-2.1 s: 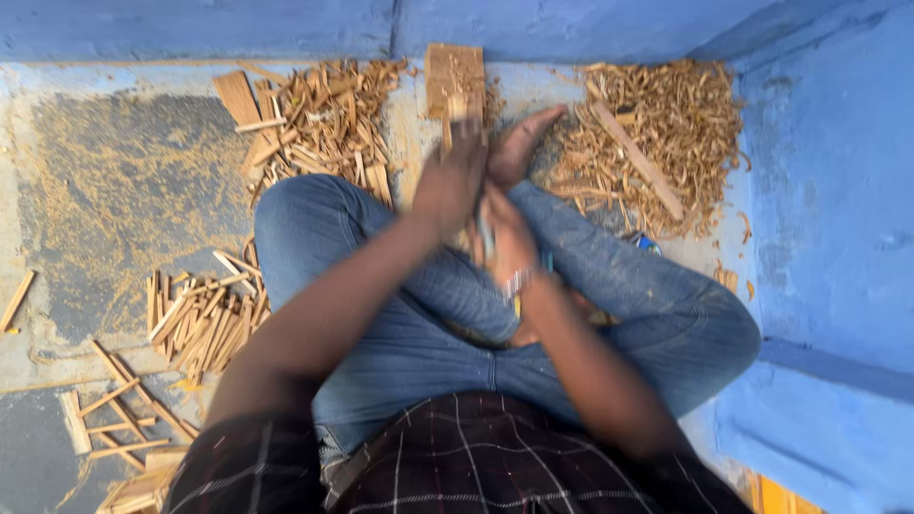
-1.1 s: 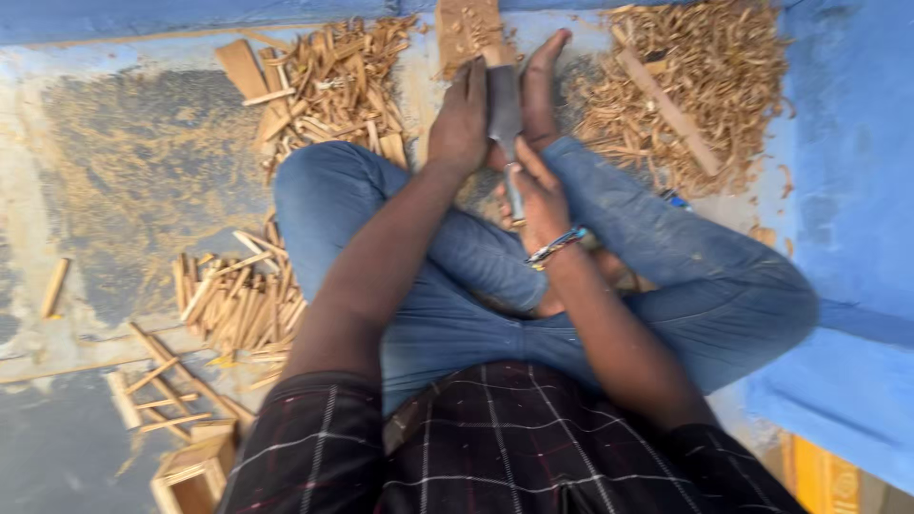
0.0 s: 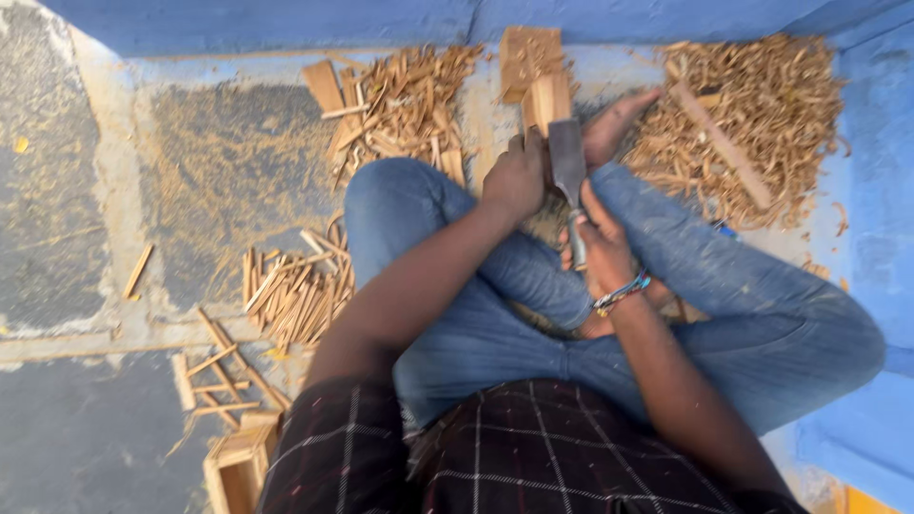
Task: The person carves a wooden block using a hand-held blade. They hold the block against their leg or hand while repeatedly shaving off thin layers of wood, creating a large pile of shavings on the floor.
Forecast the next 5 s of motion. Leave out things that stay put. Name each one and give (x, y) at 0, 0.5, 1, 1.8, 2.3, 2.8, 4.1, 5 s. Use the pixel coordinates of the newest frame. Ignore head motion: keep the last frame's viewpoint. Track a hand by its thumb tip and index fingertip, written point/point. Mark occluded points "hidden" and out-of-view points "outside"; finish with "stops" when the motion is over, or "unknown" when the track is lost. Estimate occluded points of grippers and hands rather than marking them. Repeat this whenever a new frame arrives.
wide chisel with grey handle: (571, 190) (573, 189) (567, 165) (563, 145) (559, 198) (561, 217) (542, 219) (541, 183)
left hand: (547, 168)/(534, 130) (561, 170)/(559, 119) (557, 191)/(551, 134) (554, 196)/(543, 116) (557, 179)/(546, 122) (554, 200)/(536, 150) (546, 170)/(524, 137) (538, 174)/(514, 142)
right hand: (576, 219)/(584, 182) (572, 198)/(572, 165) (567, 207)/(569, 173) (556, 185)/(562, 150) (548, 210)/(554, 161) (556, 258)/(561, 213) (531, 224)/(535, 185) (541, 233)/(541, 188)

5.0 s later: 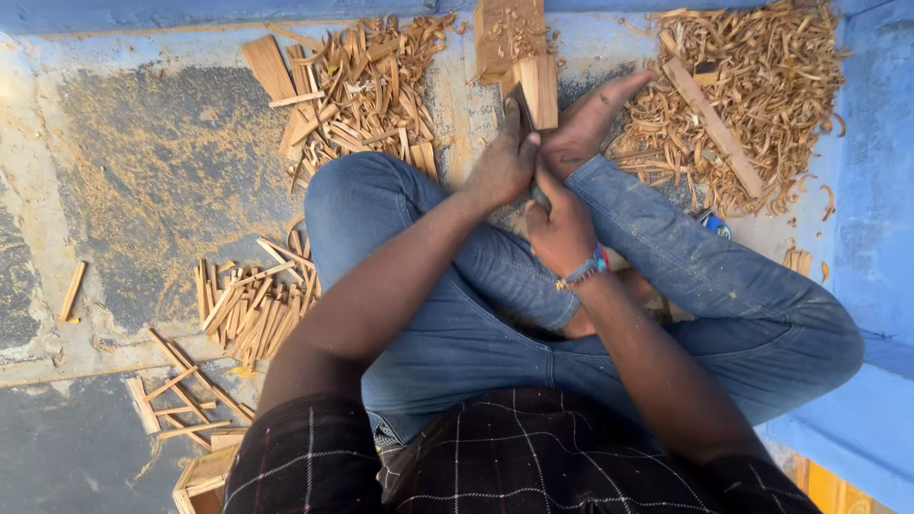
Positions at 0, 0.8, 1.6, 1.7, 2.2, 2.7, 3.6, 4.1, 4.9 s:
wide chisel with grey handle: (536, 168) (539, 169) (542, 150) (541, 180) (531, 109) (536, 160) (542, 110) (534, 158) (538, 109)
left hand: (532, 157)/(506, 119) (527, 171)/(517, 112) (526, 141)/(523, 85) (525, 133)/(525, 83) (522, 133)/(521, 76) (522, 149)/(525, 69) (529, 123)/(533, 39) (522, 142)/(535, 42) (516, 119)/(536, 32)
right hand: (535, 227)/(535, 177) (539, 220)/(539, 164) (540, 194)/(540, 143) (542, 192)/(541, 139) (536, 161)/(545, 116) (542, 189)/(544, 144) (543, 165)/(545, 126) (541, 170)/(539, 132) (547, 159)/(541, 125)

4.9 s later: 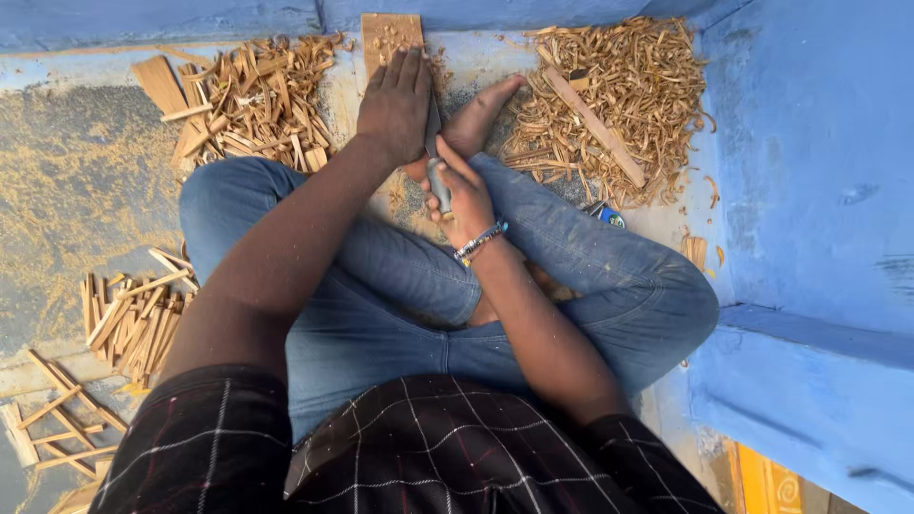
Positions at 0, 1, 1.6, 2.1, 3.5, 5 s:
wide chisel with grey handle: (433, 143) (490, 159) (484, 167) (471, 159) (415, 173) (420, 179)
left hand: (420, 155)/(422, 82) (395, 153)/(379, 126) (387, 109)/(357, 113) (387, 113)/(373, 103) (461, 199)/(452, 196) (468, 178)/(456, 184)
right hand: (441, 181)/(436, 155) (490, 178)/(495, 160) (484, 205)/(491, 166) (476, 200)/(477, 162) (428, 229)/(423, 230) (432, 220)/(428, 218)

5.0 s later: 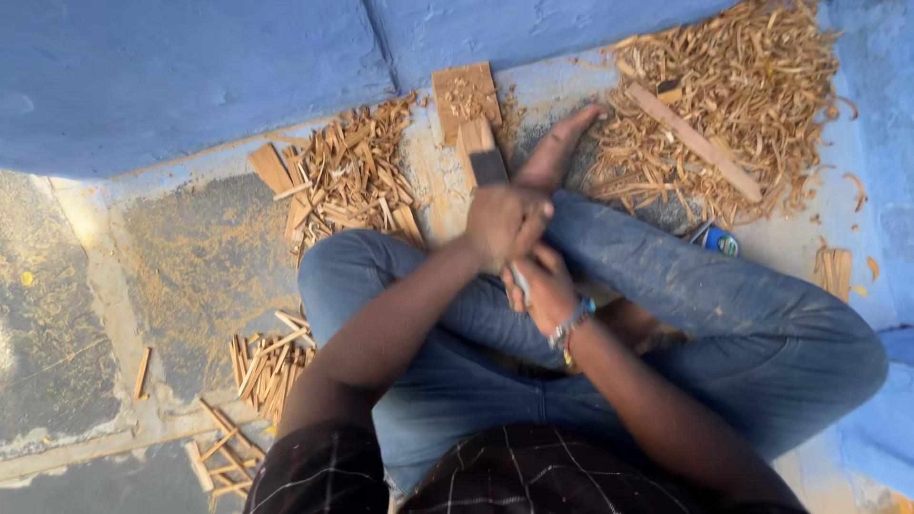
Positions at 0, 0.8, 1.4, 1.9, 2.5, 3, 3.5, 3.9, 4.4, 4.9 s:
wide chisel with grey handle: (500, 203) (500, 203) (504, 196) (510, 211) (503, 229) (500, 196) (497, 229) (522, 224) (511, 231) (507, 240)
left hand: (551, 198)/(538, 203) (555, 196)/(543, 196) (568, 189)/(543, 189) (569, 187)/(531, 190) (589, 169)/(597, 89) (569, 163)/(545, 151) (476, 210)/(443, 159) (473, 191)/(442, 154) (469, 185)/(446, 149) (483, 204)/(439, 146)
right hand: (515, 244)/(511, 241) (517, 246)/(514, 239) (522, 228)/(517, 228) (525, 227)/(516, 237) (523, 238)/(515, 253) (519, 210)/(499, 220) (513, 250)/(504, 224) (518, 263)/(518, 216) (510, 270)/(516, 225) (508, 273)/(513, 225)

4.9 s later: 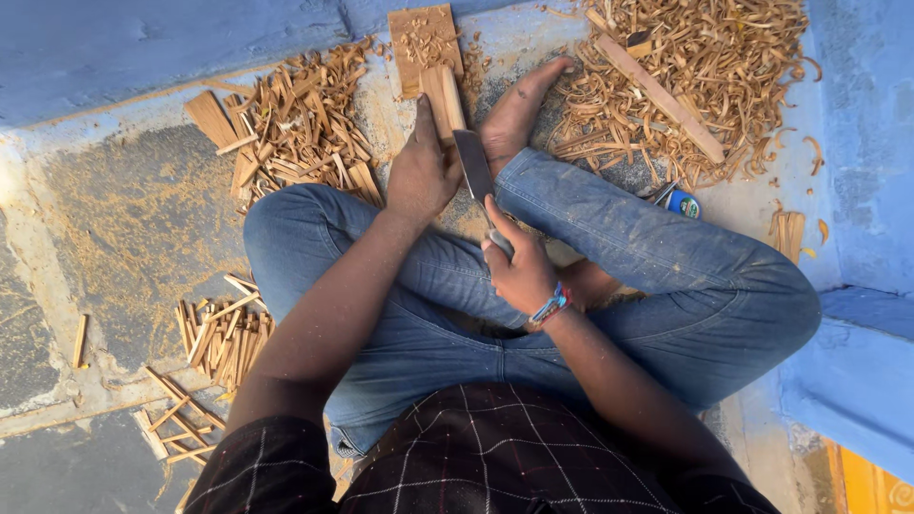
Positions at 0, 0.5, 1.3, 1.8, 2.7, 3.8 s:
wide chisel with grey handle: (483, 197) (482, 174) (469, 141) (465, 115) (459, 108) (468, 167)
left hand: (457, 161)/(409, 96) (462, 121)/(410, 81) (459, 117)/(443, 97) (454, 106)/(442, 125) (447, 99)/(438, 131) (447, 108)/(438, 133)
right hand: (484, 231)/(488, 180) (478, 215)/(479, 165) (468, 183)/(468, 132) (474, 178)/(472, 132) (461, 151)/(459, 99) (475, 206)/(467, 150)

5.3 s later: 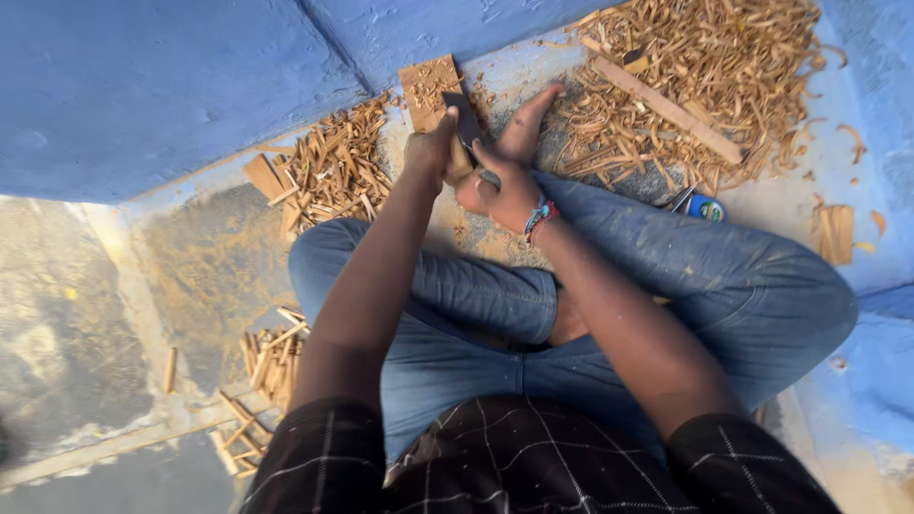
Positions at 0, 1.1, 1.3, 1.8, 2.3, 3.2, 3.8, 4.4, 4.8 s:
wide chisel with grey handle: (471, 147) (470, 203) (478, 219) (474, 228) (482, 202) (467, 198) (454, 165) (463, 188) (448, 153)
small pale wooden block: (456, 154) (439, 148) (437, 151) (442, 146) (455, 137) (435, 120) (431, 124) (437, 113) (423, 126)
left hand: (459, 136)/(450, 169) (419, 145)/(421, 156) (422, 142)/(422, 154) (438, 141)/(427, 142) (442, 137)/(433, 152) (419, 126)/(416, 121) (417, 128)/(413, 117) (410, 124)/(413, 115) (430, 118)/(410, 117)
right hand: (484, 198)/(474, 155) (477, 232)/(473, 188) (477, 234)/(469, 193) (483, 250)/(480, 206) (477, 232)/(478, 191) (469, 234)/(465, 187) (456, 199)/(450, 153) (469, 222)/(461, 172) (454, 199)/(443, 148)

